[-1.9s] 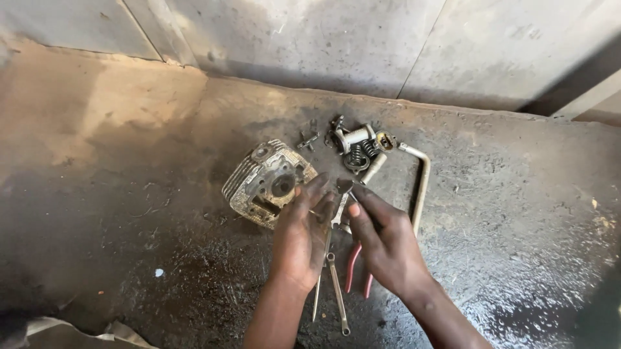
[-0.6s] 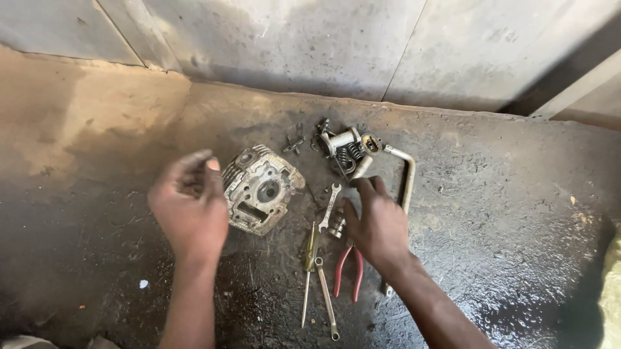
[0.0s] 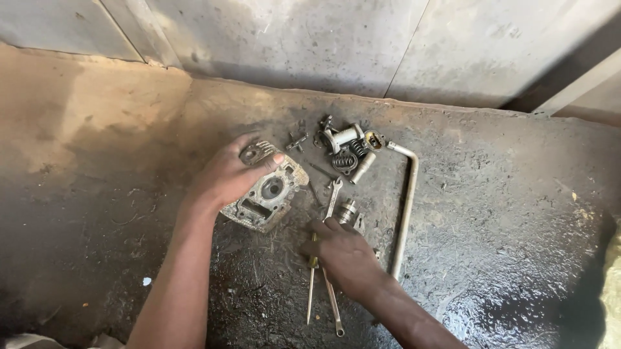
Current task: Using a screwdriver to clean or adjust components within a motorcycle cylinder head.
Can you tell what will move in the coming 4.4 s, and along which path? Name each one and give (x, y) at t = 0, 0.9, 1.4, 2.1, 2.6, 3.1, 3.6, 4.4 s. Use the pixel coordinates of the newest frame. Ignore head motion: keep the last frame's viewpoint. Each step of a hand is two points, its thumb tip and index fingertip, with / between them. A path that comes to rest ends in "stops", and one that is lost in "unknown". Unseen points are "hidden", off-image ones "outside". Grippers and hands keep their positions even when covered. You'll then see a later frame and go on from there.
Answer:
finned metal cylinder head: (264, 188) (273, 186) (282, 191) (281, 192) (286, 181) (301, 165) stops
yellow-handled screwdriver: (312, 268) (343, 198) (332, 208) (305, 211) (312, 199) (326, 184) (317, 179) (310, 173)
left hand: (284, 156)/(258, 133) (284, 139)/(253, 132) (291, 154)/(277, 143) (289, 164)/(274, 146) (280, 146)/(264, 138) (289, 137)/(271, 131) (297, 137)/(283, 126) (299, 143)/(285, 123)
right hand: (325, 259)/(306, 261) (363, 214)/(363, 200) (337, 209)/(336, 210) (333, 227)/(326, 242) (327, 209)/(327, 225) (341, 208)/(329, 187) (340, 208)/(319, 193) (337, 228)/(315, 179)

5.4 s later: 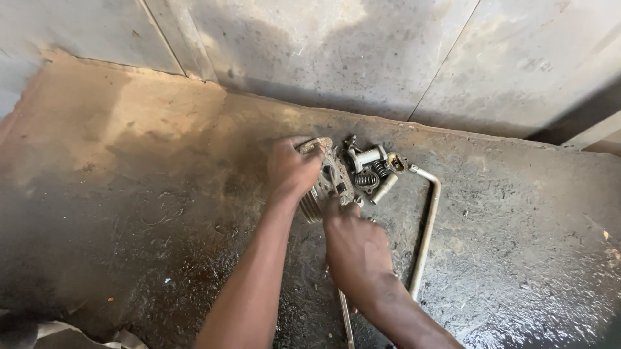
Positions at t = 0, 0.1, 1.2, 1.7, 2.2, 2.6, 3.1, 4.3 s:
yellow-handled screwdriver: (336, 192) (337, 191) (335, 189) (342, 194) (348, 194) (345, 200) (354, 206) (349, 195)
left hand: (323, 157)/(311, 141) (324, 157)/(313, 141) (323, 157)/(310, 142) (330, 162)/(325, 156) (326, 165)/(322, 157) (329, 165)/(324, 156) (331, 164)/(324, 155) (325, 160)/(315, 144)
right hand: (356, 243)/(335, 203) (354, 241)/(337, 196) (357, 237)/(331, 199) (354, 230)/(340, 199) (355, 222)/(344, 215) (348, 225)/(341, 227) (352, 223)/(341, 206) (362, 207)/(352, 204)

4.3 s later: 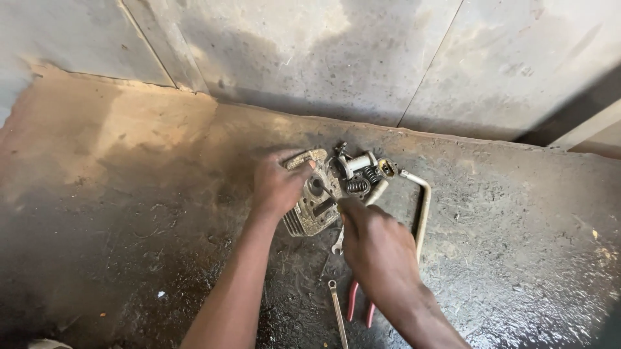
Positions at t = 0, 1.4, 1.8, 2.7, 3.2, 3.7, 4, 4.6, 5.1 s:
yellow-handled screwdriver: (337, 202) (329, 212) (330, 216) (329, 215) (331, 216) (330, 217) (348, 211) (342, 224) (340, 230)
left hand: (313, 168)/(303, 151) (315, 167)/(302, 150) (313, 168)/(303, 152) (316, 164)/(304, 151) (318, 165)/(305, 150) (314, 168)/(304, 151) (316, 172)/(307, 156) (315, 179)/(310, 159) (311, 183)/(306, 163)
right hand: (350, 214)/(340, 211) (337, 246)/(331, 235) (334, 241)/(333, 229) (331, 230)/(332, 226) (330, 231)/(336, 223) (332, 235)/(332, 223) (357, 219)/(348, 207) (346, 225)/(341, 219) (335, 243)/(334, 220)

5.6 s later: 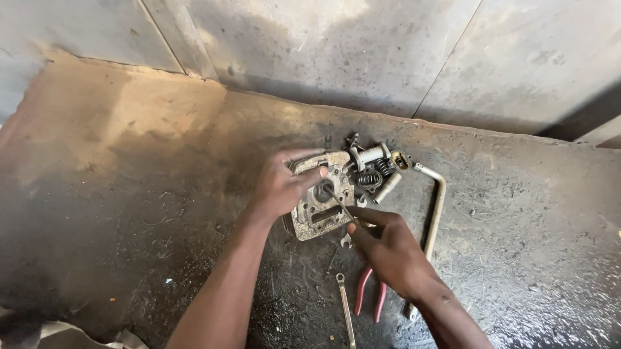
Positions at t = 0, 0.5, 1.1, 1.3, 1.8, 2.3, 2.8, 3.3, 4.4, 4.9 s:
yellow-handled screwdriver: (353, 220) (346, 218) (348, 214) (349, 224) (352, 220) (353, 224) (346, 228) (341, 220) (339, 214) (340, 214)
left hand: (329, 173)/(324, 152) (329, 168)/(324, 149) (329, 169)/(326, 148) (328, 166)/(325, 149) (327, 167)/(324, 150) (327, 169)/(325, 152) (326, 170)/(320, 152) (324, 168)/(319, 147) (320, 160)/(318, 142) (320, 160)/(318, 143)
right hand: (348, 226)/(349, 213) (352, 225)/(341, 203) (348, 227)/(341, 206) (347, 232)/(340, 209) (346, 226)/(339, 205) (346, 227)/(339, 206) (341, 240)/(333, 217) (338, 236)/(334, 206) (338, 224)/(334, 198) (342, 224)/(335, 197)

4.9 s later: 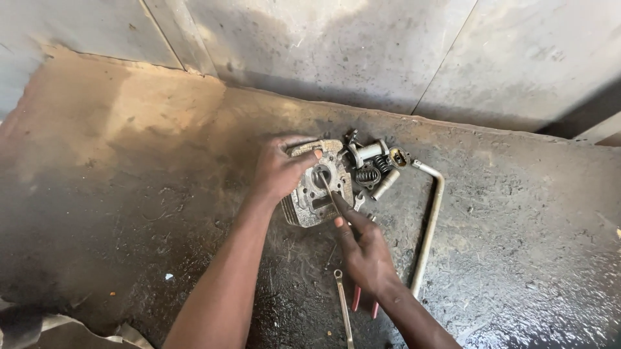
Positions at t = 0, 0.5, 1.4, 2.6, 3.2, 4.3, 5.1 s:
yellow-handled screwdriver: (338, 209) (344, 213) (348, 215) (335, 188) stops
right hand: (339, 219)/(333, 193) (350, 221)/(344, 204) (340, 230)/(338, 202) (356, 234)/(344, 187) (363, 238)/(343, 186) (349, 227)/(344, 187) (339, 218)/(339, 190)

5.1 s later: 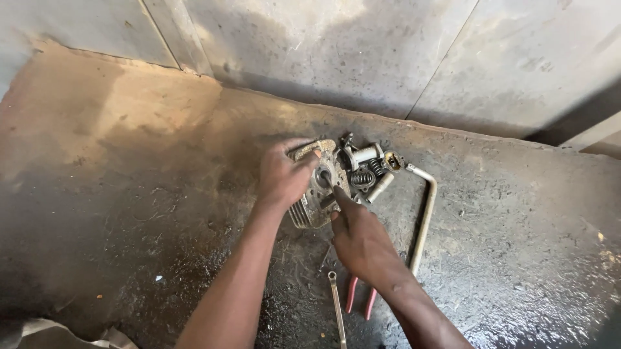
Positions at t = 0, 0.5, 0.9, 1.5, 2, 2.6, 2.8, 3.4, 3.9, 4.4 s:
yellow-handled screwdriver: (332, 189) (333, 188) (336, 201) (334, 191) (330, 190) (360, 214) (334, 192) (329, 190) stops
left hand: (324, 162)/(319, 151) (317, 159)/(310, 144) (317, 162)/(308, 141) (318, 158)/(312, 145) (323, 160)/(320, 151) (316, 158)/(307, 142) (318, 155)/(311, 142) (317, 159)/(309, 143) (315, 162)/(306, 146) (314, 160)/(302, 144)
right hand: (336, 220)/(335, 192) (332, 222)/(334, 187) (332, 214)/(337, 193) (336, 227)/(334, 187) (333, 211)/(336, 185) (355, 220)/(362, 190) (346, 225)/(338, 187) (331, 210)/(334, 185) (322, 223)/(325, 184) (333, 225)/(330, 190)

